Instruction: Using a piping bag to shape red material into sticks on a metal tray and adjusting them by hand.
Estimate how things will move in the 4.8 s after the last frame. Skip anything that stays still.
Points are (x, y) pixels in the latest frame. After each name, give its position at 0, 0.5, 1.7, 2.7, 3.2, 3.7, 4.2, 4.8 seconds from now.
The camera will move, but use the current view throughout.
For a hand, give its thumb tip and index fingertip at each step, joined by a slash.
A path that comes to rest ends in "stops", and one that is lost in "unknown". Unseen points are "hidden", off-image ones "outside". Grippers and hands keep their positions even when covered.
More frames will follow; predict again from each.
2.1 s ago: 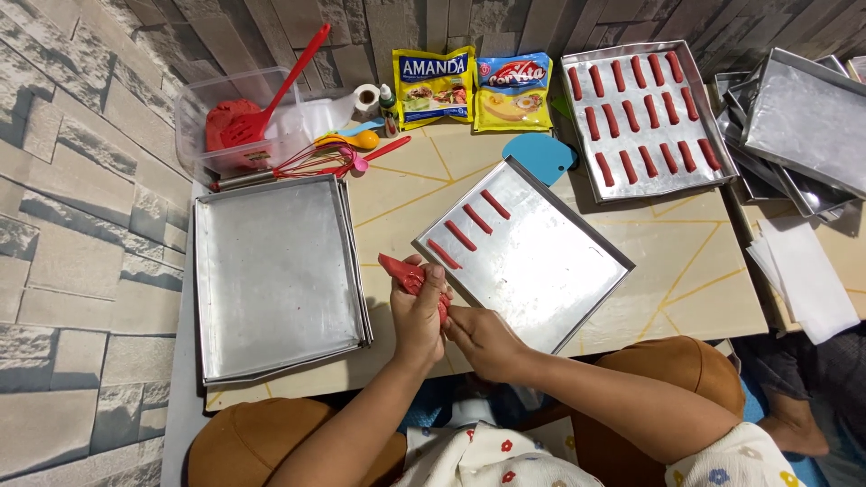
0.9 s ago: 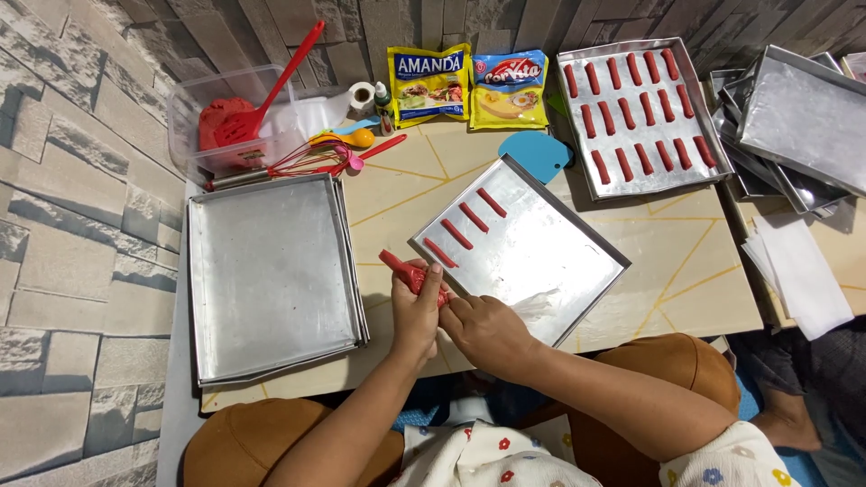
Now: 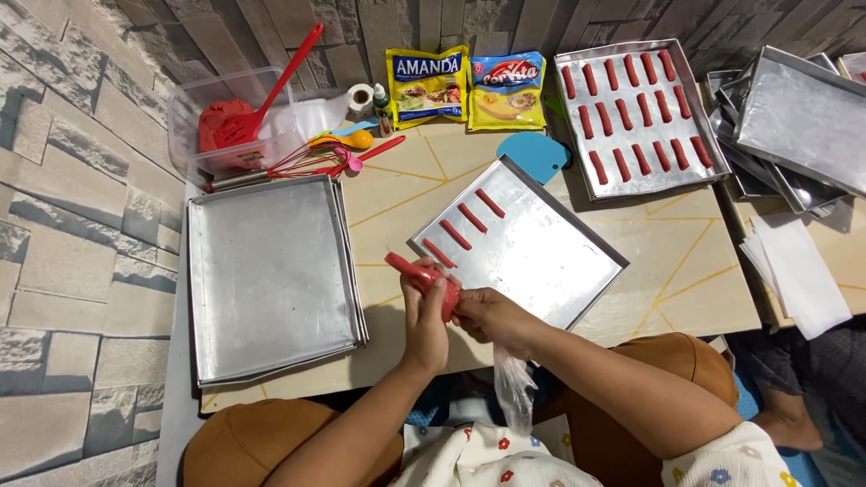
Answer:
left hand: (439, 276)/(428, 263) (428, 257)/(416, 258) (461, 279)/(439, 271) (427, 259)/(405, 260) (426, 257)/(403, 248) (447, 272)/(412, 255) (459, 280)/(424, 259) (448, 272)/(424, 256)
right hand: (448, 299)/(460, 324) (452, 307)/(448, 294) (449, 308)/(459, 324) (443, 310)/(440, 304) (446, 300)/(452, 321) (446, 303)/(452, 303) (453, 302)/(463, 319) (463, 289)/(461, 282)

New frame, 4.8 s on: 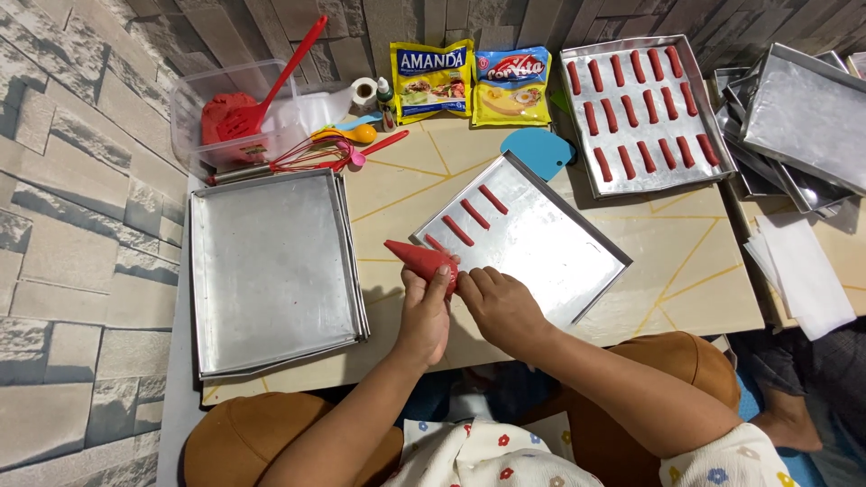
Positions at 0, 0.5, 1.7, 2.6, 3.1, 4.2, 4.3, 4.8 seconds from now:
piping bag with red dough: (430, 266) (439, 266) (436, 266) (474, 264) (534, 226) (525, 198) (519, 200) (504, 200)
metal tray partly filled with red sticks: (522, 252) (522, 252) (522, 252) (522, 252) (521, 253) (500, 267) stops
left hand: (448, 269)/(424, 253) (456, 275)/(442, 249) (461, 274)/(443, 259) (470, 309)/(455, 245) (472, 291)/(477, 264) (474, 311)/(472, 291) (461, 309)/(460, 284) (434, 320)/(405, 266)
right hand: (463, 287)/(461, 279) (461, 292)/(463, 307) (454, 282)/(456, 308) (460, 270)/(456, 267) (516, 230)/(519, 205) (512, 209)/(522, 193) (508, 211)/(519, 197) (499, 209)/(508, 199)

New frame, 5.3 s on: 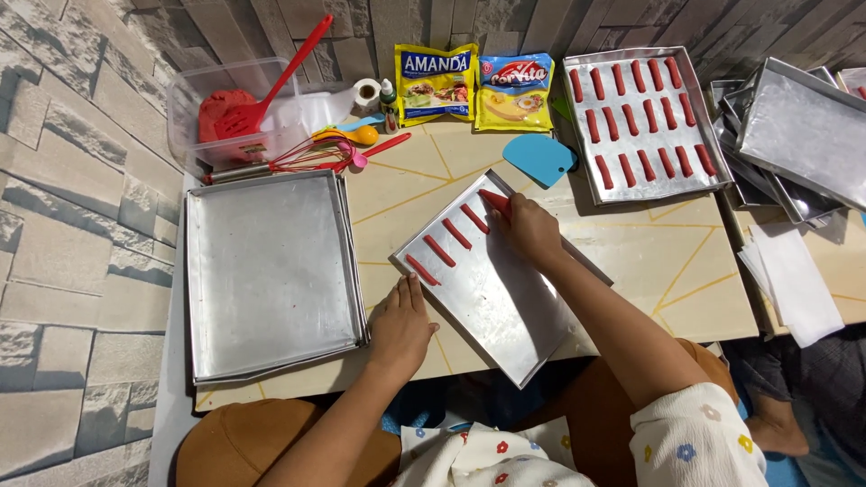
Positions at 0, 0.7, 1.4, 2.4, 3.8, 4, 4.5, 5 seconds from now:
piping bag with red dough: (502, 204) (504, 206) (510, 211) (519, 221) (553, 220) (591, 212) (610, 198) (525, 227)
metal tray partly filled with red sticks: (501, 273) (501, 273) (501, 273) (501, 273) (501, 273) (503, 270) (483, 228) (483, 214)
left hand: (435, 326)/(412, 276) (435, 323)/(414, 274) (435, 321)/(414, 274) (435, 321)/(414, 275) (447, 318)/(446, 290) (453, 317)/(447, 304) (446, 281)/(435, 269) (438, 285)/(434, 256)
right hand: (497, 212)/(507, 208) (501, 214)/(509, 210) (513, 223)/(521, 218) (520, 233)/(529, 231) (542, 238)/(559, 220) (570, 234)/(591, 208) (595, 217)/(603, 192) (520, 236)/(524, 221)

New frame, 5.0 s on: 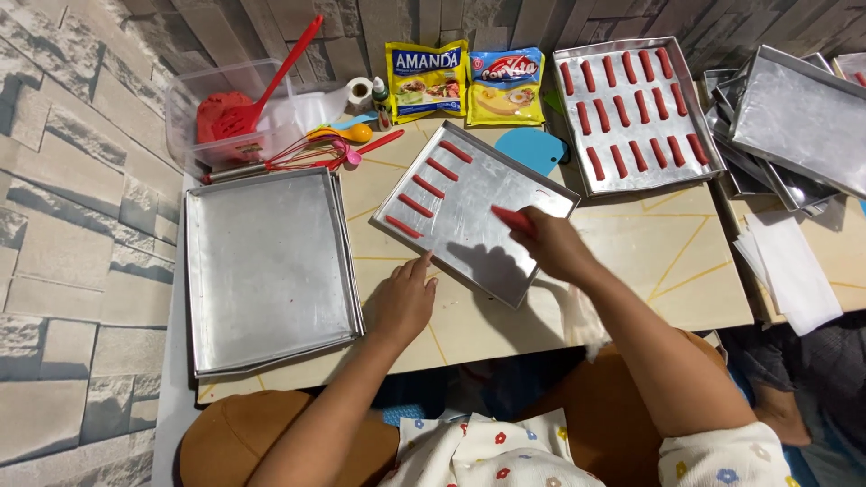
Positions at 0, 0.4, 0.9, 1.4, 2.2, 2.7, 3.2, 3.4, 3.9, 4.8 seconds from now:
piping bag with red dough: (518, 223) (459, 252) (448, 255) (451, 257) (464, 262) (472, 268) (476, 270) (479, 272) (481, 276) (470, 235)
left hand: (432, 282)/(429, 253) (406, 276)/(401, 240) stops
right hand: (513, 232)/(518, 217) (453, 262)/(466, 255) (445, 263)/(461, 263) (451, 265)/(465, 264) (465, 272)/(477, 271) (471, 276)/(485, 275) (477, 281)/(489, 280) (479, 282)/(490, 279) (480, 283)/(495, 283) (470, 246)/(476, 237)

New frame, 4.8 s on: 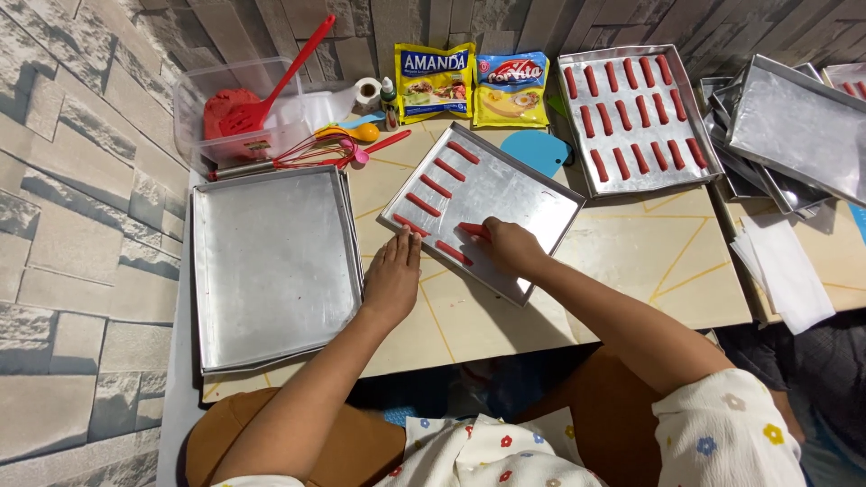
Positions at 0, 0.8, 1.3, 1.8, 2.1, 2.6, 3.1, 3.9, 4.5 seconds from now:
piping bag with red dough: (479, 231) (471, 233) (479, 238) (489, 243) (494, 246) (501, 251) (511, 252) (485, 211) (481, 212)
right hand: (479, 243)/(485, 233) (471, 242)/(481, 241) (478, 246)/(488, 246) (489, 251)/(499, 252) (495, 254)/(504, 255) (501, 259)/(511, 261) (512, 264)/(526, 260) (477, 219)/(490, 219) (477, 218)/(491, 221)

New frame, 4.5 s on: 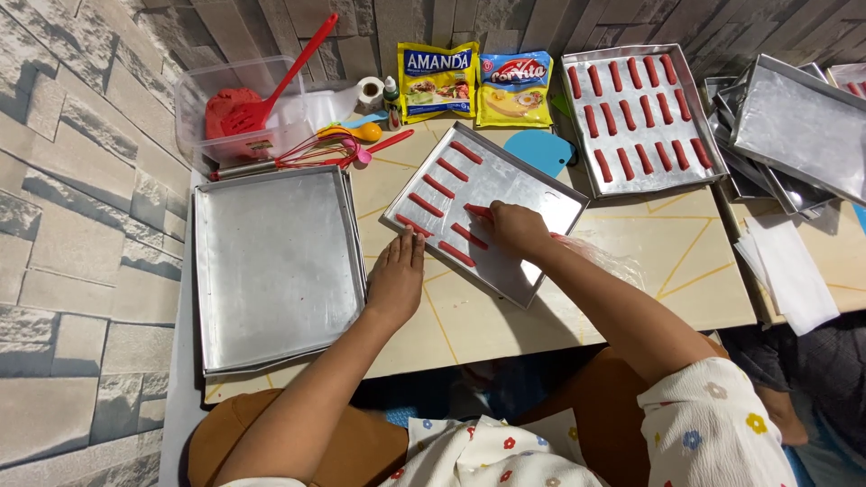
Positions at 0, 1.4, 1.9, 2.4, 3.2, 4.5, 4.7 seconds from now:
piping bag with red dough: (484, 212) (510, 226) (517, 229) (539, 218) (498, 217) (505, 221) (508, 223)
metal tray partly filled with red sticks: (486, 211) (486, 211) (486, 211) (490, 214) (486, 239) stops
left hand: (419, 273)/(420, 236) (422, 273)/(422, 236) (423, 273)/(423, 235) (421, 280)/(430, 238) (428, 315)/(432, 269) stops
right hand: (481, 219)/(495, 222) (512, 236)/(521, 238) (519, 238)/(528, 239) (535, 237)/(541, 224) (494, 223)/(506, 224) (503, 228)/(517, 229) (509, 230)/(521, 231)

